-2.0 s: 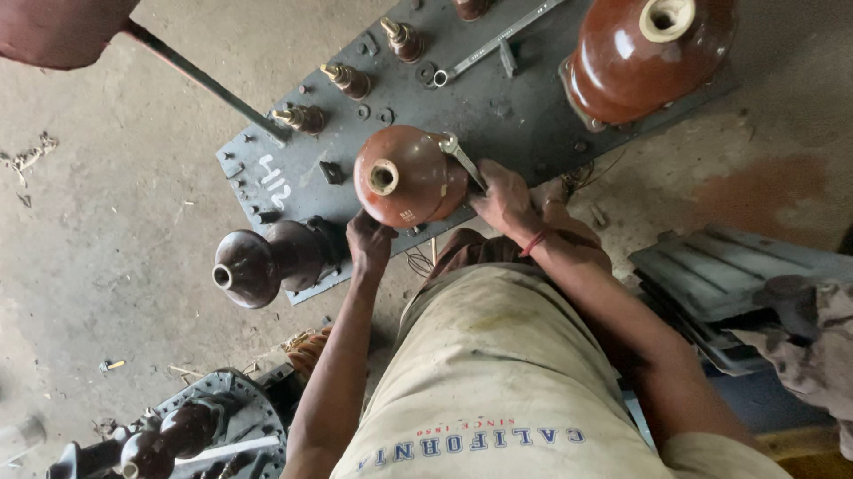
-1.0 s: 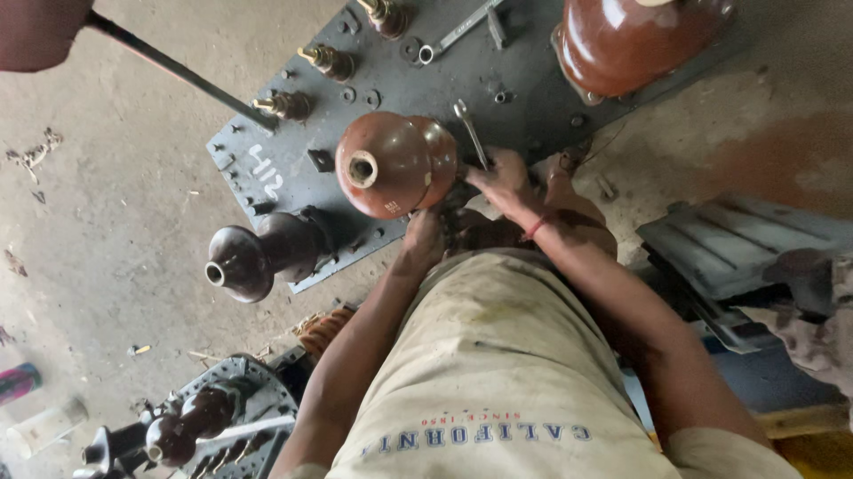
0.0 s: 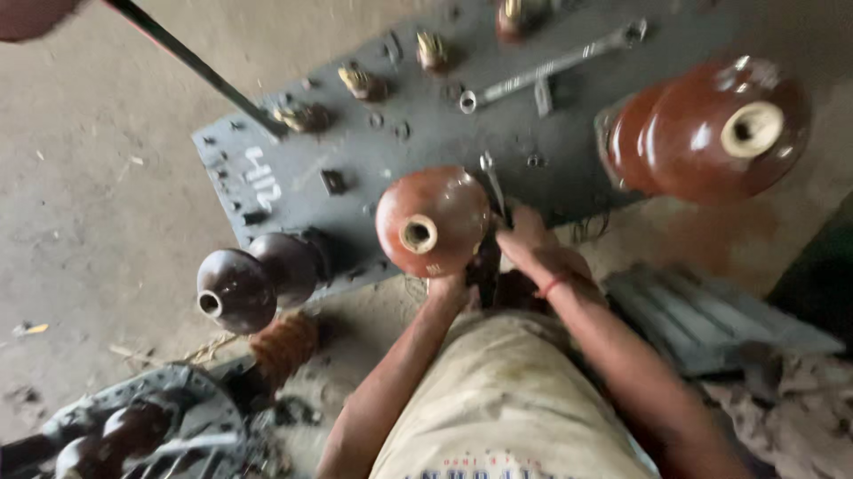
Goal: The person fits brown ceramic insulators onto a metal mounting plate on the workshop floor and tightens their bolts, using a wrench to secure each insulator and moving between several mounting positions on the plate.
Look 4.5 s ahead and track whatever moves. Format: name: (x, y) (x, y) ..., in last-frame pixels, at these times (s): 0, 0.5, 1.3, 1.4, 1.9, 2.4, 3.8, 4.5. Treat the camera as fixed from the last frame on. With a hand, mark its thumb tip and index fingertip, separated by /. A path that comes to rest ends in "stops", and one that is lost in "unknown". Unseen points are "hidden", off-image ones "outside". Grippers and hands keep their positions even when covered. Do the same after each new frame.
silver open-ended wrench: (496, 190) (513, 255) (611, 237) (608, 269) (547, 314) (528, 278) (468, 287) (463, 325)
left hand: (472, 223)/(474, 215) (497, 301)/(496, 268) (414, 207)/(410, 188) (435, 197)/(431, 174) (437, 194)/(443, 163) (420, 190)/(415, 164) (454, 188)/(468, 184) (458, 178)/(467, 173)
right hand: (494, 218)/(499, 211) (507, 268)/(501, 264) (617, 234)/(599, 237) (613, 263)/(601, 264) (547, 334)/(538, 330) (513, 288)/(508, 286) (452, 299)/(448, 293) (448, 317)/(462, 304)

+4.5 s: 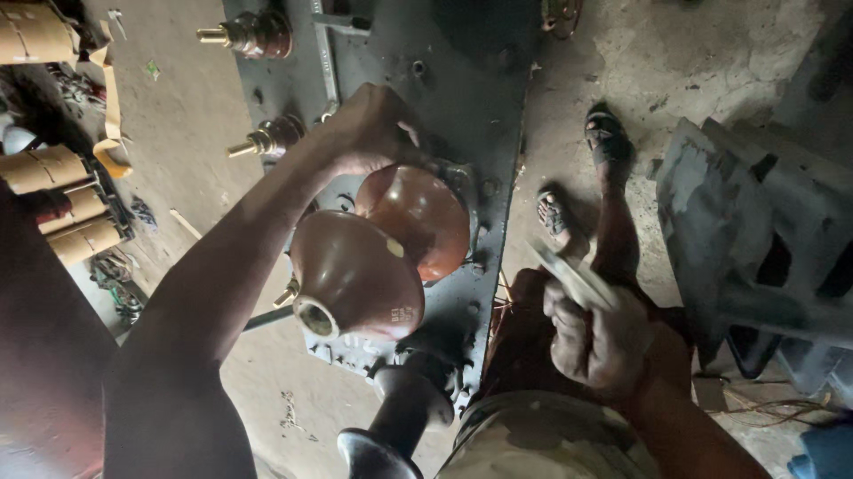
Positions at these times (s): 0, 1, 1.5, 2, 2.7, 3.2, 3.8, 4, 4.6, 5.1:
silver open-ended wrench: (576, 281) (512, 213) (498, 216) (611, 206) (266, 244) (273, 242) (272, 233) (277, 226) (286, 214) (292, 202)
small metal nut: (418, 68) (418, 68) (418, 68) (414, 61) (407, 51) hidden hidden hidden hidden hidden
left hand: (421, 162)/(423, 148) (403, 143)/(421, 138) (415, 150)/(421, 140) (425, 98)/(410, 66) (278, 231)/(291, 235) (269, 216)/(285, 219) (275, 218)/(286, 214) (293, 214)/(290, 208) (287, 200)/(291, 219) (296, 196)/(294, 206)
right hand: (556, 289)/(554, 259) (521, 243)/(523, 241) (511, 260)/(519, 257) (582, 261)/(590, 244) (432, 73)/(416, 44) (469, 159)/(452, 138) (485, 182)/(468, 169) (487, 174)/(471, 163) (489, 171)/(467, 156) (476, 169)/(464, 159)

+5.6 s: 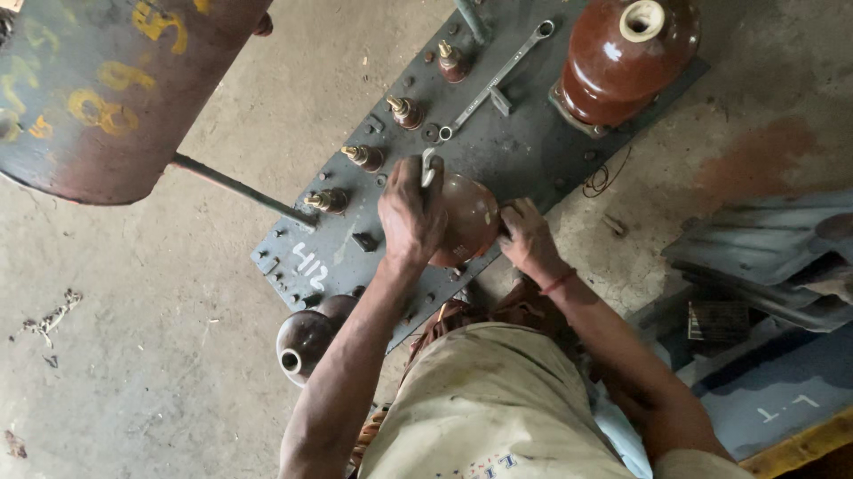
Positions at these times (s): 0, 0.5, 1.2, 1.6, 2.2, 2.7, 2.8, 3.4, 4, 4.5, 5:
silver open-ended wrench: (428, 169) (512, 274) (543, 228) (523, 210) (521, 246) (524, 176) (527, 178) (520, 271) (520, 213) (473, 271) (518, 212)
left hand: (437, 163)/(425, 176) (477, 247)/(511, 230) (459, 217)/(445, 180) (455, 219)/(445, 191) (457, 218)/(446, 190) (459, 218)/(449, 189) (462, 218)/(451, 188) (465, 210)/(456, 188) (458, 217)/(448, 192) (455, 216)/(447, 193) (451, 219)/(444, 195)
right hand: (500, 227)/(502, 216) (530, 297)/(521, 277) (538, 231)/(548, 232) (517, 210)/(523, 205) (528, 248)/(528, 247) (508, 202)/(506, 194) (521, 201)/(517, 194) (517, 256)/(519, 257) (513, 212)/(532, 209) (478, 287)/(468, 297) (516, 216)/(534, 201)

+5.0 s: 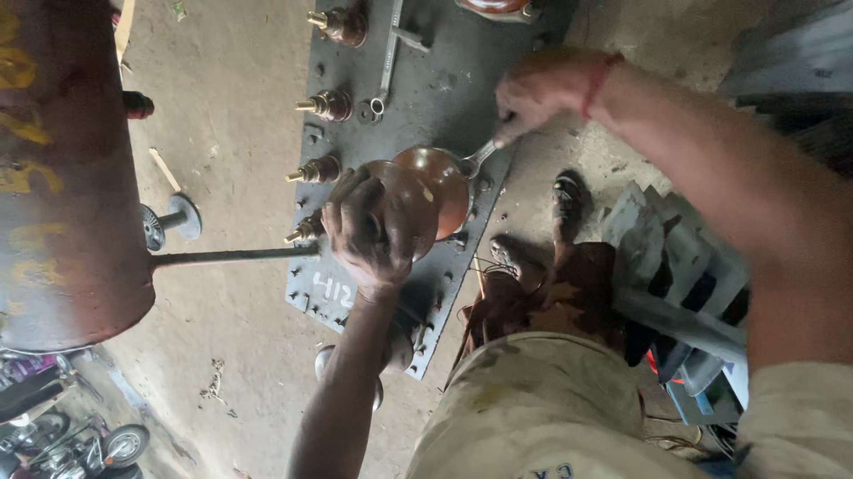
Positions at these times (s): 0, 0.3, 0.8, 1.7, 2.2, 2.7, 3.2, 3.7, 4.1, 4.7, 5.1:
silver open-ended wrench: (498, 141) (505, 145) (528, 199) (519, 219) (501, 148) (518, 225) (502, 143) (473, 234) (507, 155) (496, 227) (495, 220)
left hand: (394, 203)/(374, 181) (397, 203)/(375, 180) (392, 201)/(375, 180) (399, 210)/(376, 183) (398, 204)/(377, 181) (398, 207)/(378, 184) (400, 203)/(379, 183) (399, 215)/(378, 188) (395, 207)/(378, 184) (398, 217)/(377, 193) (383, 216)/(365, 163)
right hand: (497, 148)/(512, 119) (498, 155)/(529, 144) (542, 225)/(532, 198) (526, 222)/(527, 238) (499, 146)/(523, 141) (527, 229)/(522, 234) (504, 144)/(548, 130) (471, 261)/(466, 273) (514, 154)/(555, 142) (498, 237)/(492, 255) (499, 234)/(493, 249)

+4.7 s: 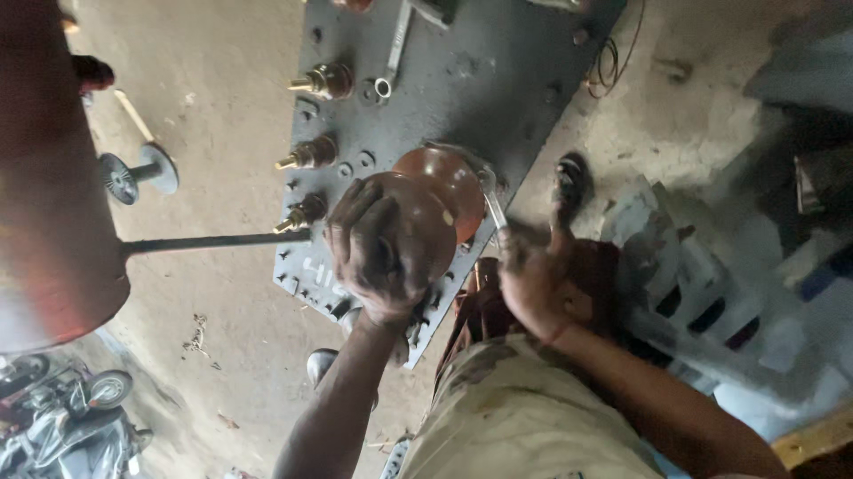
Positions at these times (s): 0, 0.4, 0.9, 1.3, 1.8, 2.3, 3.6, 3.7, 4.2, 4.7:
silver open-ended wrench: (503, 225) (503, 219) (472, 225) (473, 206) (416, 214) (426, 214) (493, 194) (493, 190) (486, 198) (474, 200)
left hand: (407, 231)/(384, 201) (393, 238)/(373, 170) (360, 368)/(324, 339) (373, 368)/(334, 332) (376, 370)/(335, 335) (376, 369)/(334, 335) (369, 373)/(330, 340) (368, 375)/(330, 341) (372, 374)/(333, 337) (365, 373)/(326, 342)
right hand: (505, 237)/(496, 253) (505, 233)/(498, 248) (478, 234)/(482, 239) (477, 213)/(482, 223) (403, 212)/(404, 217) (424, 218)/(422, 230) (496, 201)/(510, 217) (488, 200)/(502, 215) (488, 206)/(502, 215) (473, 208)/(479, 222)

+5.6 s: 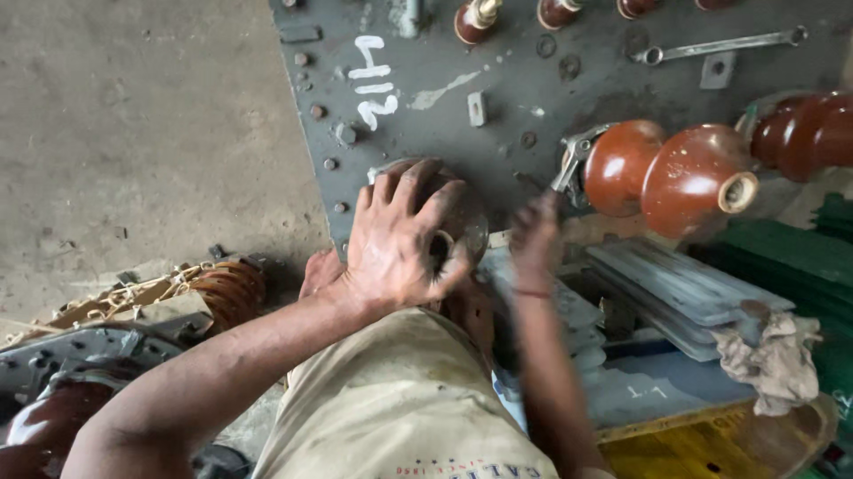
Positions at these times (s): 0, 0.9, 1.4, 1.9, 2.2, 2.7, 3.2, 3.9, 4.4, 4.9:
silver open-ended wrench: (556, 189) (563, 191) (539, 172) (580, 199) (544, 189) (530, 140) (549, 179) (517, 164) (579, 206) (571, 195)
left hand: (462, 253)/(455, 182) (469, 248)/(460, 180) (462, 253)/(459, 181) (463, 254)/(461, 187) (456, 270)/(458, 199) (452, 245)/(454, 181) (460, 244)/(456, 179) (442, 221)/(444, 170) (432, 210)/(432, 169) (433, 217)/(432, 170)
right hand: (554, 177)/(542, 178) (562, 193)/(548, 206) (532, 169)/(514, 180) (582, 202)/(574, 219) (539, 194)/(519, 207) (529, 113)/(508, 108) (551, 177)/(529, 196) (512, 162)/(500, 169) (584, 211)/(587, 218) (574, 202)/(578, 214)

